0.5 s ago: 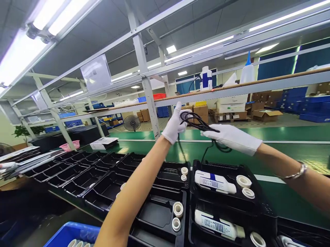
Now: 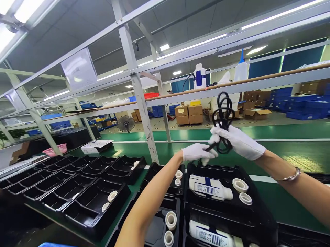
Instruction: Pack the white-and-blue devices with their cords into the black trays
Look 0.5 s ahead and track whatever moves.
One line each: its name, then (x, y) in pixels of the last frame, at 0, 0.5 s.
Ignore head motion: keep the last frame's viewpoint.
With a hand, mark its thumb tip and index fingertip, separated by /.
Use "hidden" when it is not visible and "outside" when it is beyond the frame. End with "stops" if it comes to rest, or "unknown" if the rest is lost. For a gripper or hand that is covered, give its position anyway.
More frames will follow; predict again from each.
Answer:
black power cord: (223, 123) (207, 172)
left hand: (217, 158)/(217, 157) (202, 174)/(205, 176)
right hand: (211, 129)/(215, 137) (216, 175)/(213, 175)

